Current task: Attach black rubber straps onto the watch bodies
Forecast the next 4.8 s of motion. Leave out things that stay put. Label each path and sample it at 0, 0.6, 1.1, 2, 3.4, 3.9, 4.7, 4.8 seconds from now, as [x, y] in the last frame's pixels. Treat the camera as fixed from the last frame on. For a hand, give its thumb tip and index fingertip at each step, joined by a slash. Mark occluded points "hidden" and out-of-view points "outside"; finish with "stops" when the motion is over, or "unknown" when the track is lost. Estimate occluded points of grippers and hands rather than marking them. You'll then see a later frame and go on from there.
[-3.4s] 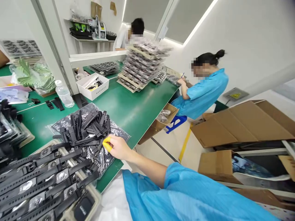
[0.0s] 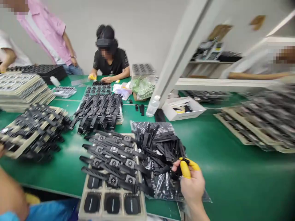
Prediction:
black watch body: [94, 182] [96, 183] [107, 185] [132, 190] [134, 190] [129, 190] [96, 172] [96, 171]
black rubber strap: [183, 162] [174, 175] [151, 200] [144, 211] [149, 211] [146, 206] [116, 186] [118, 191]
right hand: [181, 162]/[179, 162] [177, 165]/[177, 163] [146, 202]/[143, 193] [135, 197]/[136, 202] [137, 188]/[138, 197] [140, 190]/[137, 196] [136, 198]/[137, 206] [139, 194]/[138, 199]

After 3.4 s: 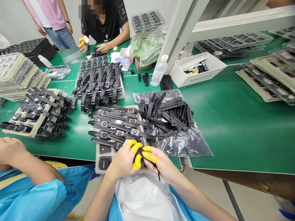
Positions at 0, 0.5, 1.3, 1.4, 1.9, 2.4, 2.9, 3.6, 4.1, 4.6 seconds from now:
black watch body: [139, 152] [135, 152] [103, 142] [103, 141] [138, 152] [136, 150] [139, 152] [141, 156] [123, 155] [108, 154]
black rubber strap: [153, 166] [151, 162] [122, 151] [125, 154] [144, 172] [145, 171] [147, 172] [148, 174] [111, 176] [94, 153]
black rubber buckle strap: hidden hidden [143, 155] [148, 153] [144, 159] [145, 155] [146, 157] [146, 161] [140, 160] [119, 156]
left hand: [139, 158]/[144, 146] [137, 155]/[139, 147] [102, 141]/[101, 141] [105, 139]/[105, 139] [133, 156]/[145, 146] [134, 155]/[143, 146] [135, 157]/[145, 146] [141, 164]/[147, 152] [116, 161]/[122, 148] [88, 153]/[96, 153]
right hand: [142, 151]/[143, 157] [144, 152]/[142, 157] [142, 158]/[143, 164] [144, 155]/[144, 159] [140, 160]/[140, 165] [144, 155]/[144, 161] [144, 155]/[142, 161] [142, 157]/[142, 163] [139, 163]/[137, 164] [124, 157]/[124, 158]

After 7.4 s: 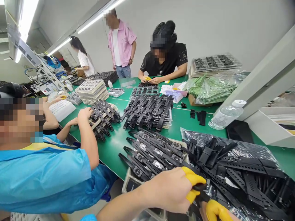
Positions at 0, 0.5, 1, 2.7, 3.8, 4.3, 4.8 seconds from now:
black watch body: [199, 187] [197, 169] [190, 167] [163, 144] [214, 192] [213, 197] [187, 178]
black rubber strap: hidden hidden hidden [179, 167] hidden hidden [185, 170]
black rubber buckle strap: hidden hidden hidden [215, 203] [218, 202] [220, 209] [214, 204]
left hand: [195, 194]/[204, 183] [191, 174]/[203, 168] [182, 170]/[199, 166] [171, 142]/[167, 142] [206, 195]/[233, 192] [207, 198]/[230, 198] [175, 170]/[187, 171]

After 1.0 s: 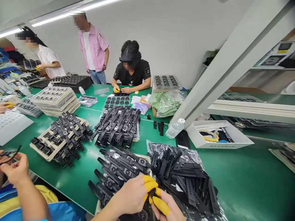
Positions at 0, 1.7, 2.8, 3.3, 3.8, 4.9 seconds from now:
black watch body: [152, 191] [130, 172] [167, 217] [167, 220] [148, 206] outside
black rubber strap: hidden [142, 202] hidden hidden [146, 206] outside
left hand: [146, 194]/[158, 188] [135, 171]/[134, 166] outside/[180, 214] outside/[179, 218] [140, 201]/[149, 198] outside

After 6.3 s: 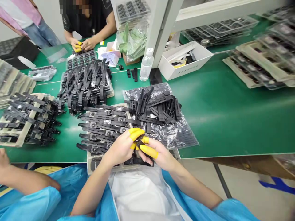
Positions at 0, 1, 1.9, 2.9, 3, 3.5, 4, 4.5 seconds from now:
black watch body: [139, 139] [140, 139] [139, 137] [139, 138] [139, 138] [139, 141] [141, 143] [123, 144]
black rubber strap: [147, 152] [146, 143] [146, 143] hidden hidden hidden hidden hidden
left hand: [133, 142]/[146, 133] [137, 144]/[145, 134] [136, 144]/[142, 130] [132, 141]/[144, 131] [132, 140]/[144, 131] [136, 144]/[146, 134] [142, 148]/[147, 137] [119, 147]/[124, 135]
right hand: [140, 146]/[139, 150] [143, 138]/[145, 136] [145, 139]/[145, 137] [138, 143]/[139, 147] [140, 142]/[141, 146] [143, 140]/[141, 144] [143, 142]/[142, 148] unknown

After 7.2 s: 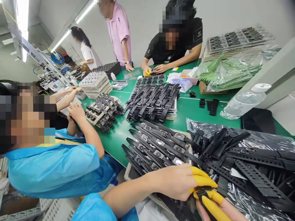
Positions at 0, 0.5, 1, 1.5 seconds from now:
black watch body: [201, 190] [203, 185] [206, 189] [192, 181]
left hand: [196, 188]/[212, 184] [198, 189]/[210, 179] [203, 199]/[205, 185] [208, 191]/[200, 181]

